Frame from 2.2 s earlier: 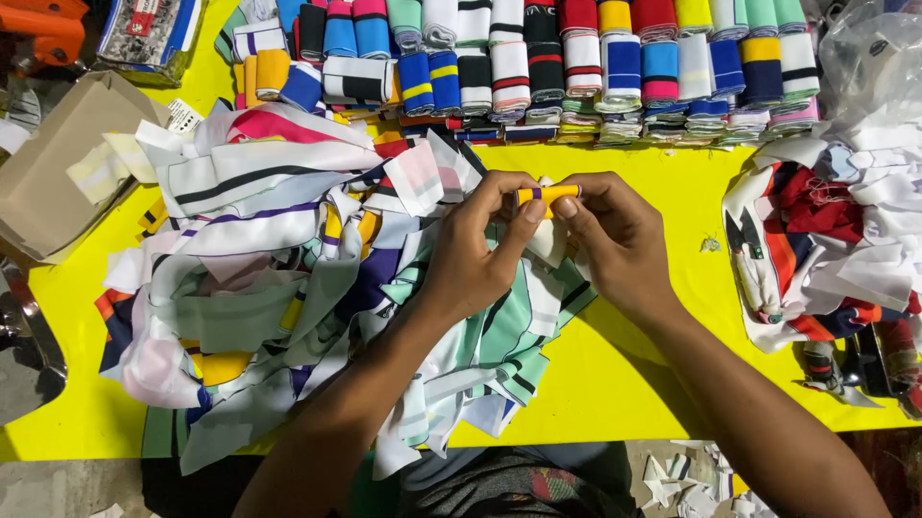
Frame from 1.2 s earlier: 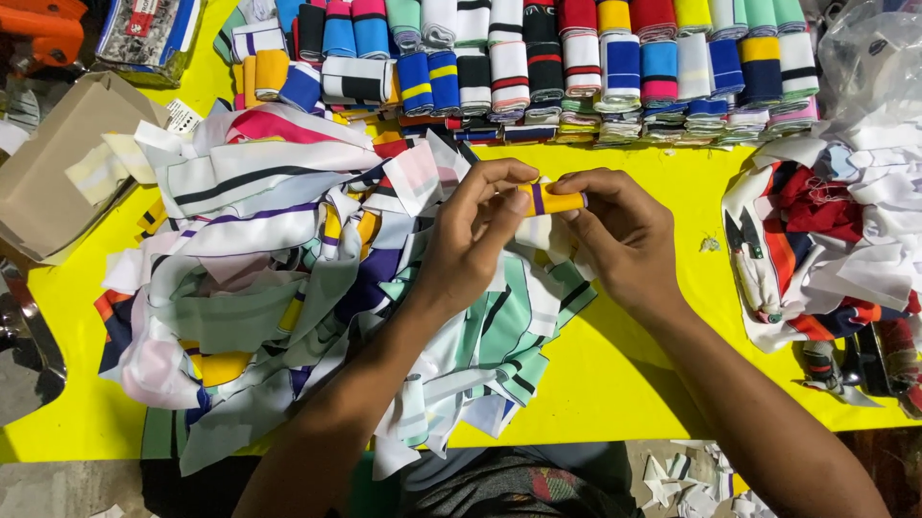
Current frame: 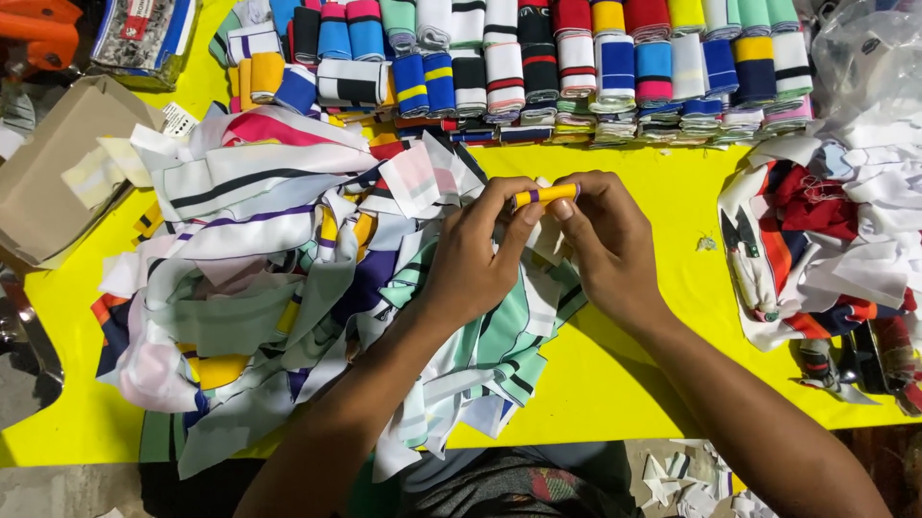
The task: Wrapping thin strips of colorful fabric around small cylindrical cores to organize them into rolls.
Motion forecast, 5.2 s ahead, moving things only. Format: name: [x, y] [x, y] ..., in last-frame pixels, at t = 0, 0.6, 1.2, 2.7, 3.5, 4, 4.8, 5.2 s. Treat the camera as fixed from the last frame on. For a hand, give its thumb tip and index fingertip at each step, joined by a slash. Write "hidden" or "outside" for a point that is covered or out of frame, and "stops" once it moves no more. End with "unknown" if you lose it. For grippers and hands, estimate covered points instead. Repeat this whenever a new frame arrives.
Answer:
yellow fabric roll with purple stripe: [545, 194] [545, 196] [544, 208] [548, 198] [542, 200] [548, 206] [546, 199] [534, 210]
left hand: [532, 207]/[540, 189] [524, 206]/[535, 191] [524, 219]/[535, 198] [535, 211]/[539, 193] [524, 211]/[532, 190] [503, 201]/[522, 181] [535, 214]/[531, 195] [551, 234]/[537, 176]
right hand: [565, 212]/[556, 184] [561, 212]/[549, 190] [566, 212]/[557, 186] [566, 213]/[554, 185] [558, 215]/[549, 187] [571, 209]/[560, 187] [559, 214]/[552, 195] [552, 222]/[535, 196]

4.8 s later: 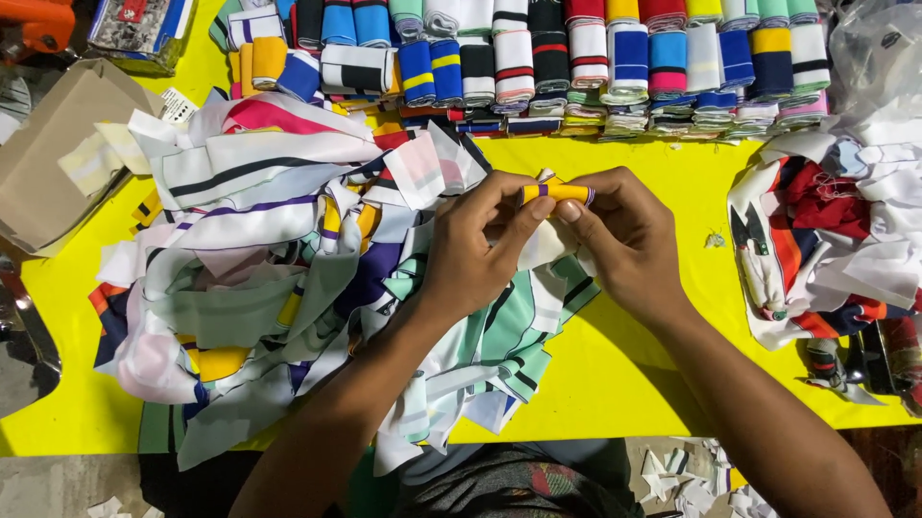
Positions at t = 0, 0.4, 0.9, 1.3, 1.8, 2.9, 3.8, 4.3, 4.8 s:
left hand: [546, 209]/[541, 188] [562, 229]/[547, 169] [538, 205]/[542, 175] [544, 214]/[540, 187] [544, 207]/[541, 182] [539, 206]/[541, 168] [545, 207]/[543, 185] [561, 222]/[547, 167] [545, 211]/[542, 185]
right hand: [569, 208]/[562, 188] [561, 217]/[545, 190] [565, 209]/[561, 146] [581, 201]/[571, 181] [577, 206]/[567, 180] [572, 204]/[553, 179] [576, 205]/[559, 181] [560, 218]/[550, 188] [571, 214]/[562, 183]

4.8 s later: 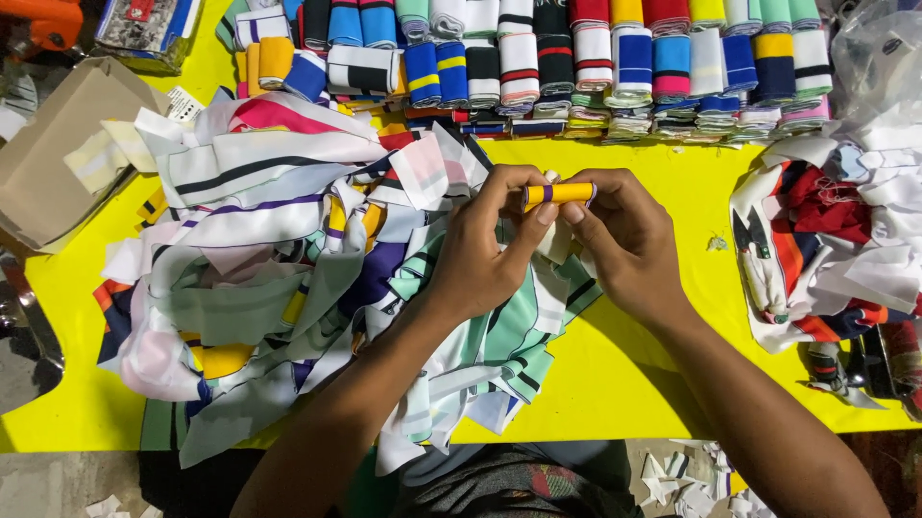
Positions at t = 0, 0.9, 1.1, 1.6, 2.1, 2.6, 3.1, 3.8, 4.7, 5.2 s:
left hand: [550, 212]/[547, 186] [543, 208]/[547, 183] [550, 213]/[544, 165] [553, 208]/[549, 187] [548, 207]/[554, 186] [546, 212]/[555, 185] [523, 206]/[550, 183] [547, 213]/[547, 179] [546, 208]/[552, 187] [525, 202]/[543, 176]
right hand: [576, 215]/[566, 184] [589, 208]/[577, 155] [577, 213]/[565, 185] [566, 210]/[550, 173] [574, 209]/[565, 183] [574, 211]/[568, 184] [579, 209]/[575, 184] [577, 211]/[568, 183] [573, 212]/[568, 182] [581, 202]/[579, 178]

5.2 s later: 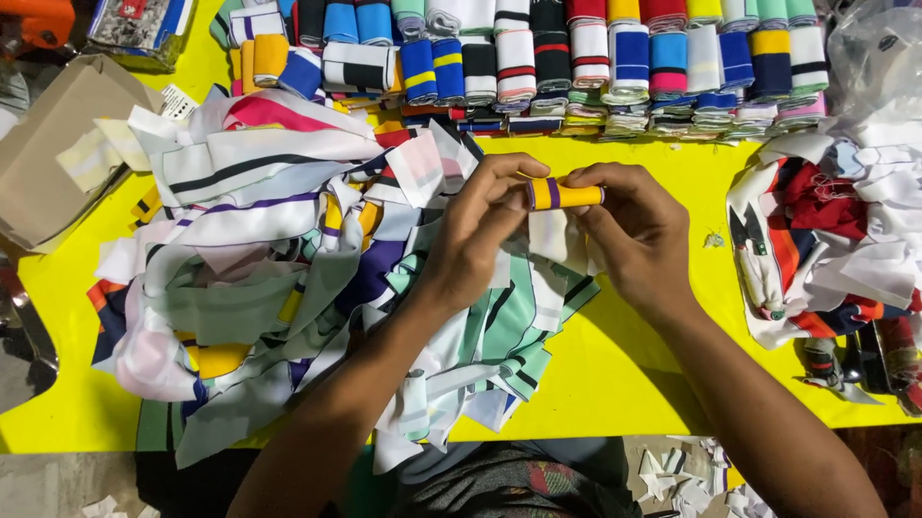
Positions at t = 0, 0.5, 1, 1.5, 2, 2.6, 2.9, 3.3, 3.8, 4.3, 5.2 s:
yellow fabric roll with purple stripe: [566, 194] [563, 186] [551, 197] [556, 192] [558, 191] [553, 191] [550, 192] [557, 187] [555, 188] [546, 204] [552, 191]
left hand: [523, 199]/[540, 173] [546, 212]/[546, 167] [554, 218]/[553, 181] [540, 205]/[541, 178] [541, 208]/[540, 188] [548, 209]/[543, 189] [549, 206]/[544, 182] [547, 206]/[542, 182] [538, 212]/[538, 185] [524, 201]/[533, 184] [542, 206]/[542, 181]
right hand: [579, 200]/[577, 175] [580, 200]/[568, 168] [567, 214]/[556, 188] [578, 203]/[571, 174] [590, 210]/[574, 182] [572, 210]/[561, 184] [570, 208]/[552, 160] [578, 206]/[571, 175] [576, 202]/[568, 174] [584, 212]/[563, 182] [571, 210]/[562, 183]

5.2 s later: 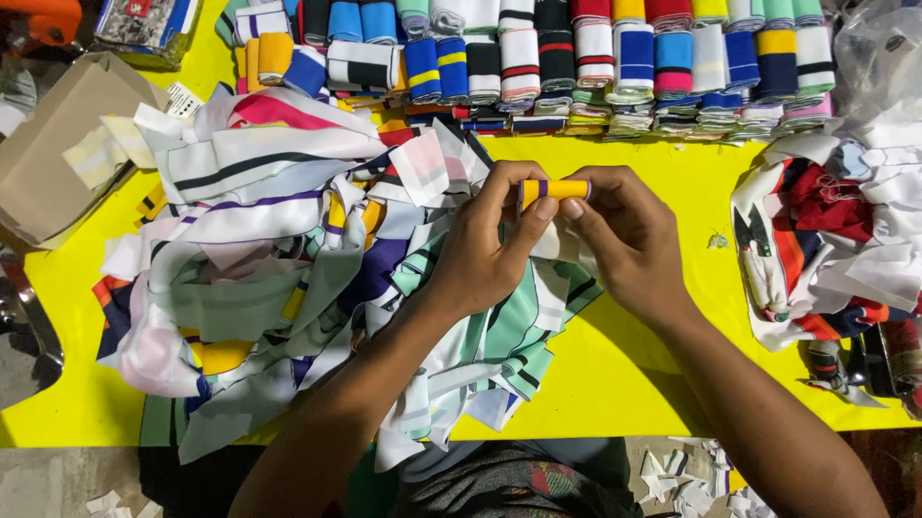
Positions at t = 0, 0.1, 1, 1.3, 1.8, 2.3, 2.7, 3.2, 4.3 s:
right hand: [574, 209]/[565, 182] [579, 206]/[570, 179] [583, 206]/[574, 180] [582, 204]/[573, 172] [600, 201]/[586, 189] [578, 209]/[574, 181] [586, 200]/[561, 156] [586, 203]/[574, 177] [582, 209]/[574, 178]

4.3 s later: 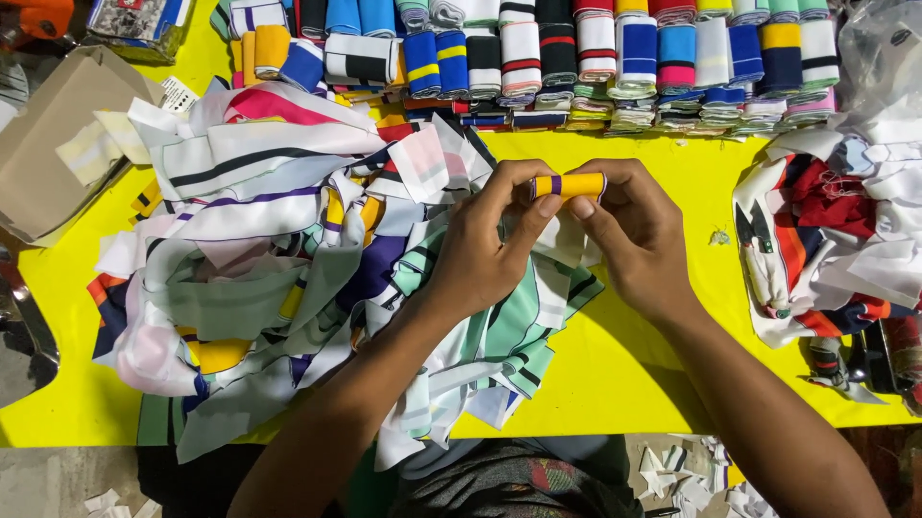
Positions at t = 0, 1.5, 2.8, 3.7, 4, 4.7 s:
yellow fabric roll with purple stripe: [569, 186] [544, 197] [564, 186] [559, 186] [561, 182] [567, 184]
left hand: [550, 205]/[553, 177] [561, 216]/[554, 149] [545, 203]/[548, 175] [538, 195]/[537, 157] [559, 206]/[545, 167] [565, 212]/[559, 185]
right hand: [585, 206]/[577, 174] [559, 217]/[545, 192] [580, 207]/[570, 173] [594, 200]/[585, 153] [582, 200]/[570, 164] [593, 195]/[578, 166]

